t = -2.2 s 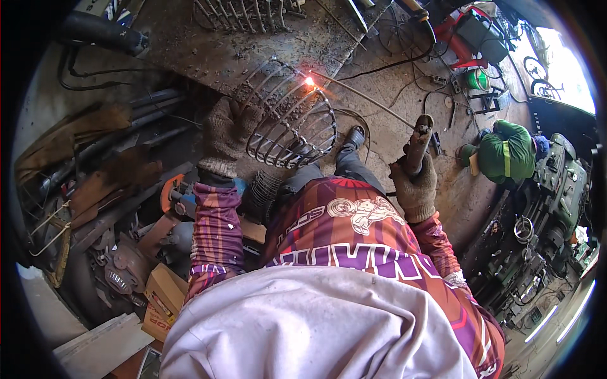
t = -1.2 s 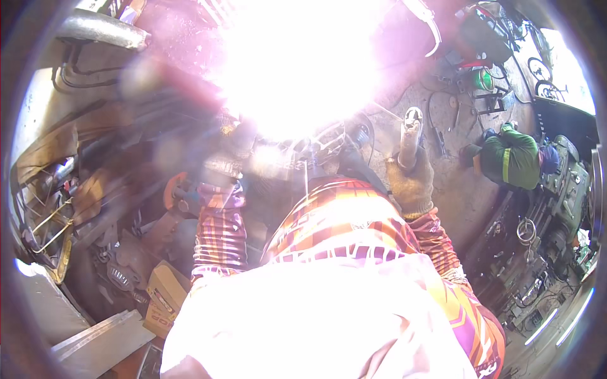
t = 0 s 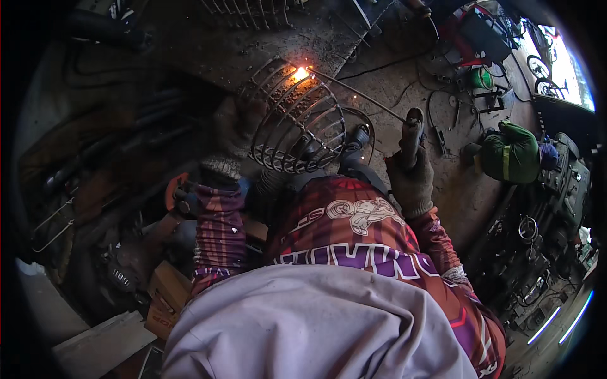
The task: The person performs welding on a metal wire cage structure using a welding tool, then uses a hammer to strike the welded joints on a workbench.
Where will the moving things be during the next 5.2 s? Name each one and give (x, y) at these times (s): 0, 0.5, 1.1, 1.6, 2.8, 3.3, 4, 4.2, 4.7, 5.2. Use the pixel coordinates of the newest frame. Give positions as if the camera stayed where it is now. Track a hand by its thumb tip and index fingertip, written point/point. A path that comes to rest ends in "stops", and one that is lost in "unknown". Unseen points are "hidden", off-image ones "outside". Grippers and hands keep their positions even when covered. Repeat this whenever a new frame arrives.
metal wire cage: (295, 117) (296, 117) (296, 119) (296, 117) (289, 107) (289, 114) (290, 107) (290, 101) (293, 107) (294, 112)
left hand: (257, 106)/(255, 103) (264, 105)/(246, 116) (249, 109)/(243, 109) (260, 108)/(250, 107) (270, 115)/(240, 115) (264, 112)/(243, 115) (263, 111)/(244, 109) (262, 111)/(244, 108) (259, 113)/(245, 106) (262, 107)/(243, 115)

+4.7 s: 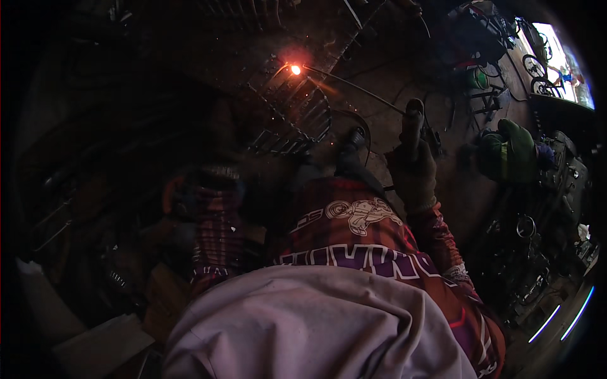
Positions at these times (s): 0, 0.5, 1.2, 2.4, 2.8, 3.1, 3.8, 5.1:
welding electrode holder with rod: (412, 129) (408, 131) (394, 120) stops
left hand: (254, 116)/(240, 109) (257, 110)/(238, 118) (258, 108)/(239, 114) (256, 108)/(237, 119) (253, 111)/(240, 118) (263, 111)/(248, 113) stops
right hand: (391, 154)/(403, 137) (387, 155)/(402, 139) (381, 145)/(395, 133) stops

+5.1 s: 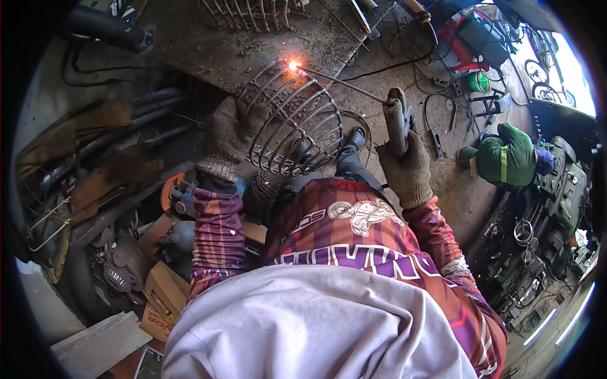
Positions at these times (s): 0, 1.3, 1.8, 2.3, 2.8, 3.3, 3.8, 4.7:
metal wire cage: (293, 118) (293, 119) (292, 119) (286, 115) (288, 124) stops
welding electrode holder with rod: (396, 120) (402, 117) (399, 118) (403, 121) (395, 118) (413, 122) (400, 131) (394, 126)
left hand: (266, 108)/(244, 117) (243, 101)/(250, 109) (264, 110)/(242, 122) (259, 112)/(240, 114) (260, 107)/(249, 94) (264, 128)/(234, 125) (264, 140)/(234, 130) (233, 138)/(229, 129)
right hand: (382, 147)/(397, 135) (381, 147)/(398, 127) (381, 149)/(395, 131) (385, 149)/(397, 141) (379, 152)/(393, 133) (390, 151)/(398, 136) (382, 160)/(391, 140) (381, 153)/(389, 142)

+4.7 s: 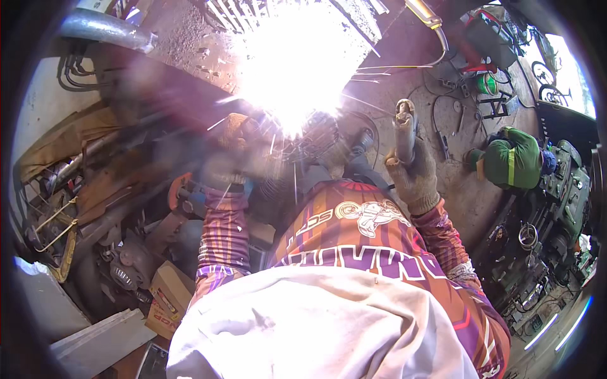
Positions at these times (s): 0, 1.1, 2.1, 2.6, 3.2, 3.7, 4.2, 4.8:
metal wire cage: (294, 125) (296, 126) (297, 126) (298, 124) (285, 123) (283, 119) (279, 121) (277, 114)
welding electrode holder with rod: (404, 130) (407, 129) (403, 129) (426, 126) (437, 129) (443, 134) (459, 141) (484, 127)
left hand: (242, 139)/(238, 129) (266, 137)/(252, 126) (259, 131)/(246, 126) (252, 124)/(251, 122) (259, 133)/(236, 128) (248, 125)/(231, 126) (231, 143)/(222, 127) (220, 130)/(212, 132)
right hand: (390, 157)/(399, 146) (394, 160)/(400, 138) (391, 159)/(398, 145) (405, 156)/(413, 133) (414, 154)/(420, 137) (420, 157)/(425, 142) (436, 161)/(440, 146) (460, 138)/(468, 134)

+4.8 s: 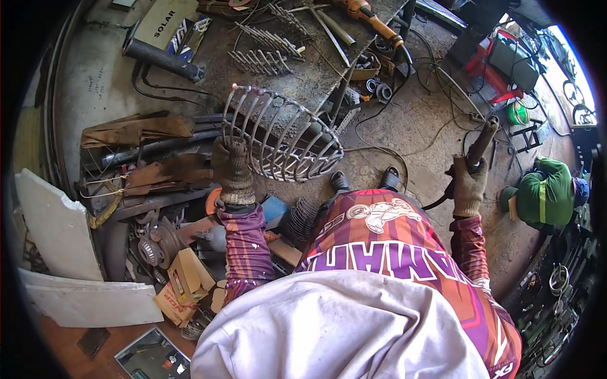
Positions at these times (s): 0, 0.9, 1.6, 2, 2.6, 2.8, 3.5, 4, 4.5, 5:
metal wire cage: (281, 134) (279, 130) (265, 131) (263, 139) (260, 160) (262, 164) (267, 162) (277, 152) (283, 144) (291, 147)
welding electrode holder with rod: (482, 142) (505, 109) hidden hidden hidden hidden outside outside outside outside
left hand: (236, 140)/(234, 142) (243, 144)/(234, 132) (236, 139)/(231, 135) (228, 146)/(225, 145) (227, 170)/(225, 168) (233, 172)/(228, 172) (229, 169)/(226, 175) (239, 166)/(233, 169) (253, 151)/(245, 155) (260, 160)/(258, 165)
right hand: (455, 155)/(467, 153) (499, 122)/(498, 115) unknown

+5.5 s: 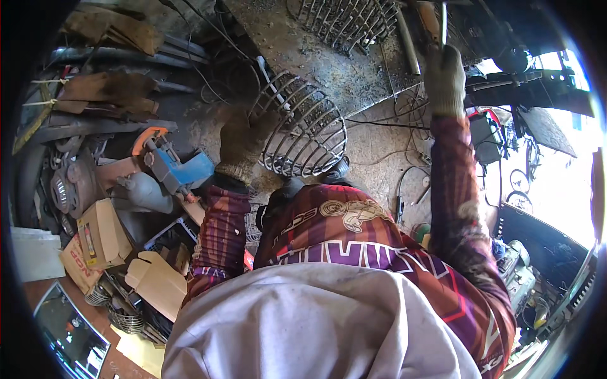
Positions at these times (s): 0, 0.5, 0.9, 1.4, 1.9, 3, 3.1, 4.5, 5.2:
metal chipping hammer: (443, 24) (367, 114) (367, 117) (363, 114) (363, 109) (344, 100) (345, 98) (358, 102) (357, 105)
left hand: (277, 114)/(259, 116) (281, 112)/(266, 115) (281, 116)/(271, 111) (285, 113)/(271, 112) (285, 115)/(269, 116) (285, 115)/(269, 108) (286, 115)/(270, 108) (292, 129)/(275, 111) (290, 127)/(275, 120)
right hand: (435, 46)/(439, 44) (371, 144)/(370, 135) (368, 146)/(371, 133) (367, 149)/(368, 141) (367, 148)/(367, 141) (359, 131)/(363, 119) (358, 132)/(362, 120) (368, 137)/(367, 131) (379, 140)/(377, 124)

